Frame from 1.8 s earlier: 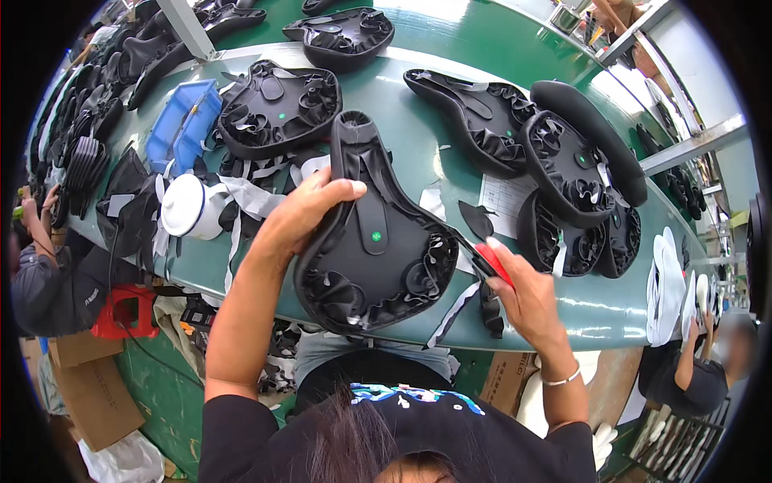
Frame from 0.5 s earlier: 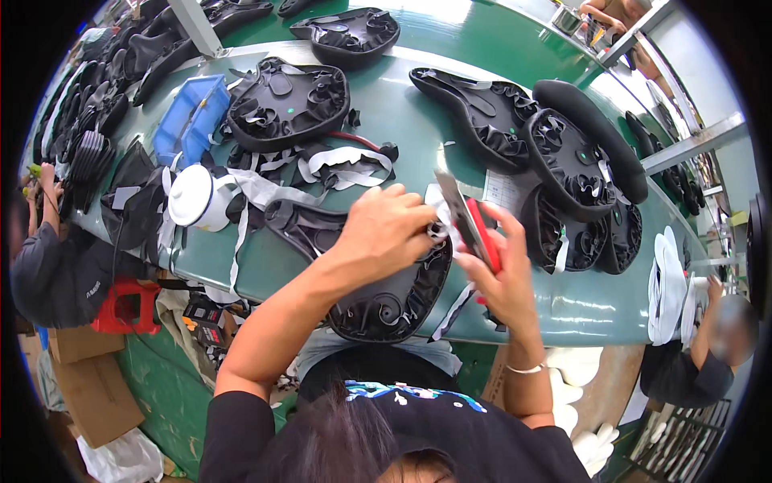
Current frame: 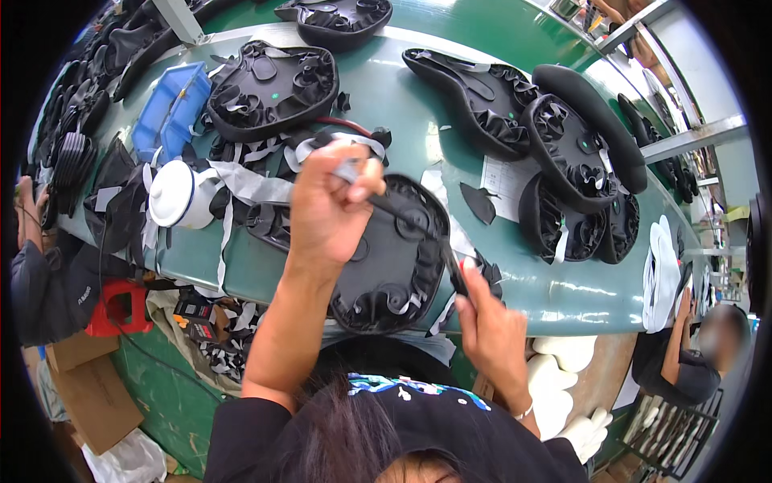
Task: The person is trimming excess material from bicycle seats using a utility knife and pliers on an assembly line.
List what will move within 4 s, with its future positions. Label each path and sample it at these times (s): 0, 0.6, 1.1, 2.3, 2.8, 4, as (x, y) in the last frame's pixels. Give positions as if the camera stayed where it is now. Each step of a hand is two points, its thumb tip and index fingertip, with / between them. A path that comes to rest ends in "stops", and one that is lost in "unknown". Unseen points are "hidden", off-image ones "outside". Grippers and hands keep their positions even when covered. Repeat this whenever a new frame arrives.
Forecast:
red utility knife: (458, 273) (471, 215) (471, 267) (427, 20) (378, 22) (457, 263)
black bicycle seat: (376, 254) (376, 255) (373, 288) outside outside hidden
black bicycle seat: (338, 18) (338, 18) (338, 18) (338, 18) (330, 6) (371, 226)
black and gray cover strip: (380, 199) (356, 193) (369, 217) (377, 175) (388, 172) hidden
left hand: (361, 153)/(369, 159) (313, 161)/(353, 177) (382, 221)/(372, 208) (380, 182)/(373, 166) (391, 165)/(376, 170) (353, 173)/(359, 164)
right hand: (460, 300)/(468, 260) (489, 236)/(469, 208) (489, 294)/(475, 254) (413, 13)/(423, 13) (358, 16)/(366, 18) (457, 295)/(464, 253)

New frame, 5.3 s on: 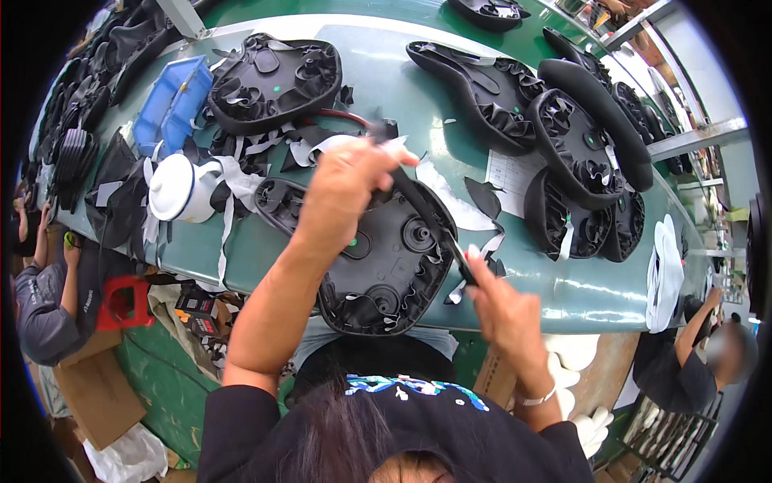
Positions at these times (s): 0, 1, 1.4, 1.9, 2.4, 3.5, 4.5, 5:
red utility knife: (464, 266) (474, 208) (491, 275) (444, 237) (461, 330) (520, 40) (470, 223) (492, 263)
black bicycle seat: (374, 254) (387, 235) (394, 281) (377, 283) (389, 292) (389, 292) (389, 292) hidden
black bicycle seat: hidden hidden hidden hidden hidden (507, 15) (359, 219) (348, 261)
black and gray cover strip: (404, 179) (330, 169) (156, 258) (358, 166) hidden (403, 122) (395, 122) (395, 122)
left hand: (383, 146)/(392, 167) (287, 135)/(343, 138) (56, 215)/(68, 281) (360, 143)/(366, 158) unknown
right hand: (469, 295)/(471, 252) (489, 231)/(469, 199) (509, 298)/(492, 265) (473, 258)/(449, 218) (454, 360)/(469, 319) (511, 27)/(518, 32) (470, 244)/(452, 207) (470, 287)/(498, 241)

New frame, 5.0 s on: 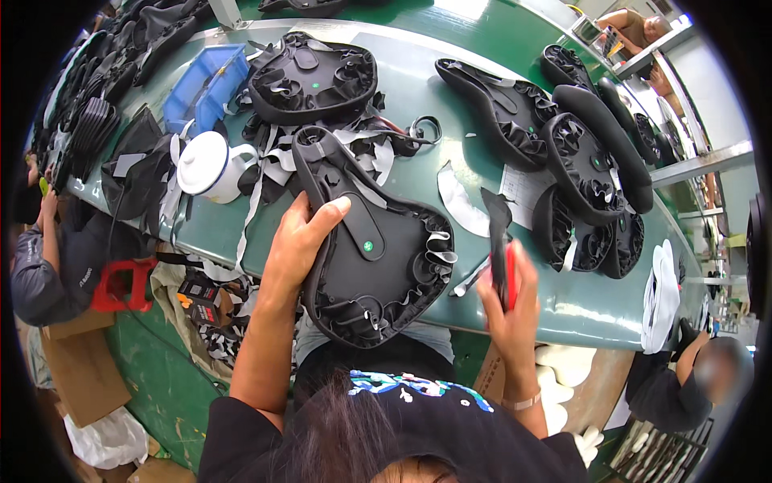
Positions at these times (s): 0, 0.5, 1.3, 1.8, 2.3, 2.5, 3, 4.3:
red utility knife: (503, 266) (474, 224) (467, 215) (472, 209) (483, 245) (485, 237) (483, 256) (564, 29)
black bicycle seat: (372, 251) (367, 268) (386, 232) (403, 264) (398, 268) (392, 276) (398, 273) outside
black and gray cover strip: hidden (438, 239) (436, 170) (339, 222) (385, 210) (397, 250) (419, 139) hidden
left hand: (344, 202)/(341, 201) (437, 242)/(434, 217) (423, 155)/(418, 149) (355, 228)/(379, 266) (374, 200)/(369, 181) (408, 270)/(401, 256) (410, 116)/(417, 138) (440, 7)/(445, 20)
right hand: (481, 287)/(510, 246) (456, 257)/(476, 211) (477, 243)/(477, 208) (484, 222)/(455, 205) (494, 262)/(481, 229) (495, 255)/(479, 218) (496, 280)/(484, 240) (570, 42)/(569, 31)

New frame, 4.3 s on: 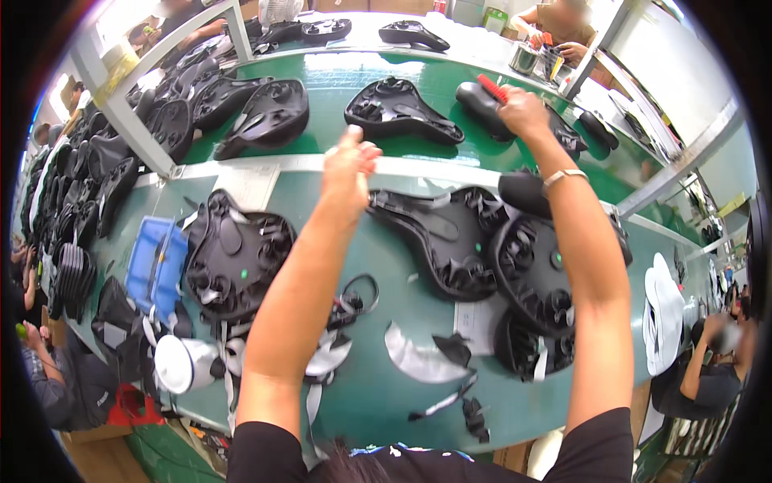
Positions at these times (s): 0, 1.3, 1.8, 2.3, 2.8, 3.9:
red utility knife: (493, 91) (484, 368) (449, 395) (434, 437) (447, 348) (338, 427)
black bicycle seat: (398, 111) (375, 433) (340, 427) (345, 432) (341, 421) (345, 417)
black bicycle seat: (489, 109) (560, 240) stops
left hand: (348, 125)/(360, 137) (385, 382)/(383, 367) (317, 380)/(320, 371) (308, 391)/(311, 384) (275, 403)/(254, 385) (285, 445)/(318, 410)
right hand: (503, 106)/(500, 90) (468, 397)/(473, 372) (452, 420)/(439, 403) (435, 466)/(435, 440) (420, 391)/(430, 352) (335, 452)/(312, 430)

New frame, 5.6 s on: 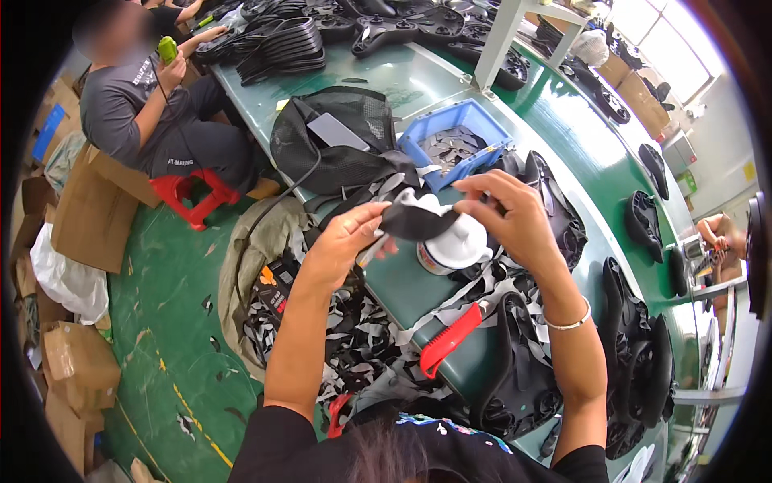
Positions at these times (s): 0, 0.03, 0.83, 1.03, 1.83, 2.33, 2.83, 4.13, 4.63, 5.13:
red utility knife: (454, 337) (454, 337) (454, 337) (454, 337) (454, 337) (454, 337) (454, 337) (464, 324) (489, 365) (522, 393)
black bicycle seat: (643, 223) (643, 223) (643, 223) (643, 223) (643, 223) (623, 178) (608, 241) (601, 241) stops
shiny knife blade: hidden hidden hidden (410, 249) (465, 178) (620, 187) (634, 271) (588, 365) (503, 401) (506, 395)
dark gray knife blade: hidden hidden hidden hidden hidden (292, 189) (343, 226) (388, 243) stops
slim gray blade case: (374, 250) (372, 254) (384, 258) (372, 266) (366, 210) stops
black fabric scrap: (417, 222) (420, 230) (412, 294) hidden hidden hidden hidden hidden hidden hidden
left hand: (380, 216)/(393, 207) (378, 224)/(396, 215) (391, 296)/(392, 280) (392, 291)/(384, 285) (478, 200)/(472, 182) (333, 182)/(342, 177) (409, 237)/(420, 232) (458, 333)/(446, 308) (473, 316)/(489, 325) (517, 354)/(524, 356)
right hand: (463, 205)/(462, 188) (451, 210)/(451, 190) (417, 251)/(414, 242) (442, 230)/(446, 228) (515, 189)/(507, 191) (612, 183)/(617, 182) (619, 276)/(624, 267) (585, 398)/(561, 405) (519, 430)/(503, 436) (523, 422)/(514, 408)

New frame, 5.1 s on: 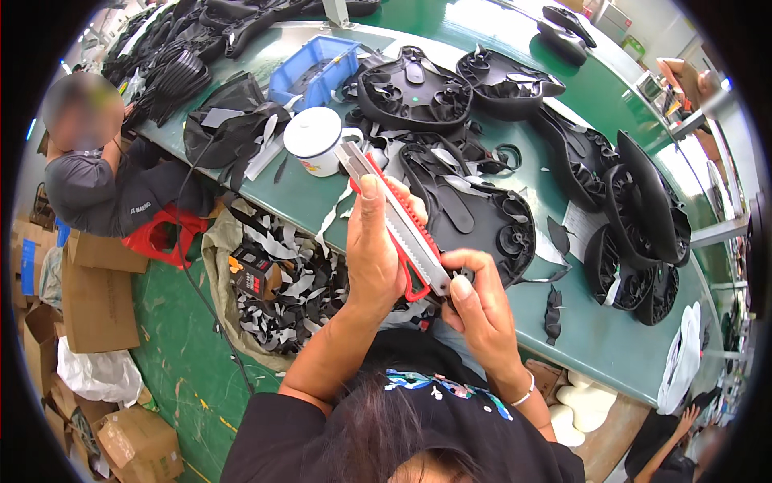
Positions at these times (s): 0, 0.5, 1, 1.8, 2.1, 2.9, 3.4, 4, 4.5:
red utility knife: (393, 223) (432, 229) (564, 93) (565, 35) (591, 63) (543, 274) (526, 300) (522, 292) (524, 234)
black bicycle seat: (473, 220) (473, 220) (473, 220) (460, 204) (470, 232) (465, 263) (482, 254) (476, 237) (479, 273)
black bicycle seat: (558, 46) (558, 46) (558, 46) (528, 16) (543, 37) (541, 88) stops
shiny knife blade: (416, 251) (431, 224) hidden hidden hidden hidden hidden hidden hidden
black and gray cover strip: hidden hidden hidden hidden hidden (495, 247) (464, 199) (506, 179) (441, 222)
left hand: (359, 180)/(405, 195) (403, 178)/(447, 200) (530, 159)/(529, 145) (526, 221)/(503, 217) (514, 202)/(494, 208) (496, 247)/(466, 247) (444, 157)/(445, 180) (512, 157)/(508, 169) (420, 201)/(446, 203)
right hand: (454, 279)/(442, 267) (437, 308)/(447, 227) (567, 90)/(554, 85) (559, 21)/(561, 24) (585, 48)/(585, 46) (538, 298)/(555, 260) (521, 331)/(538, 299) (524, 319)/(539, 282) (555, 250)/(533, 228)

